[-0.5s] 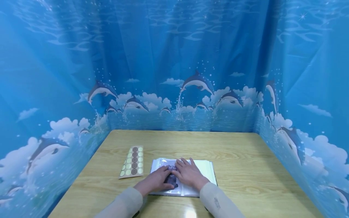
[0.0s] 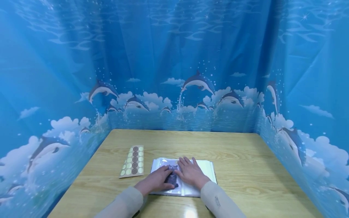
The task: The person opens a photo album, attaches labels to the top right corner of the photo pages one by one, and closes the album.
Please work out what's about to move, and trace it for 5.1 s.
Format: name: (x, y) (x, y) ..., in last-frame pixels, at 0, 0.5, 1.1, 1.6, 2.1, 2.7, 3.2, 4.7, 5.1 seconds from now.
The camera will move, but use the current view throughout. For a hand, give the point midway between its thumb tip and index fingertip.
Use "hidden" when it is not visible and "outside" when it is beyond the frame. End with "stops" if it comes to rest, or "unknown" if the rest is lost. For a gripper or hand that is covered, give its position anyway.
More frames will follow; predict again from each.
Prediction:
left hand: (173, 179) (173, 178) (172, 179) (173, 178) (172, 178) (170, 176) (168, 176) (159, 167) (157, 166)
right hand: (175, 166) (173, 164) (173, 166) (176, 167) (181, 166) (197, 165) (207, 169) (210, 172) (210, 172)

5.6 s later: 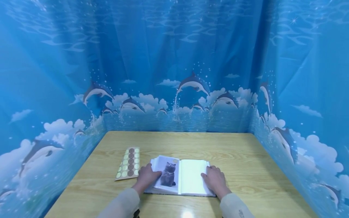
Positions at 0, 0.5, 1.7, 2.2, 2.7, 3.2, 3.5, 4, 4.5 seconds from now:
left hand: (154, 169) (152, 167) (153, 169) (151, 168) (150, 168) (152, 168) (154, 163) (160, 156) unknown

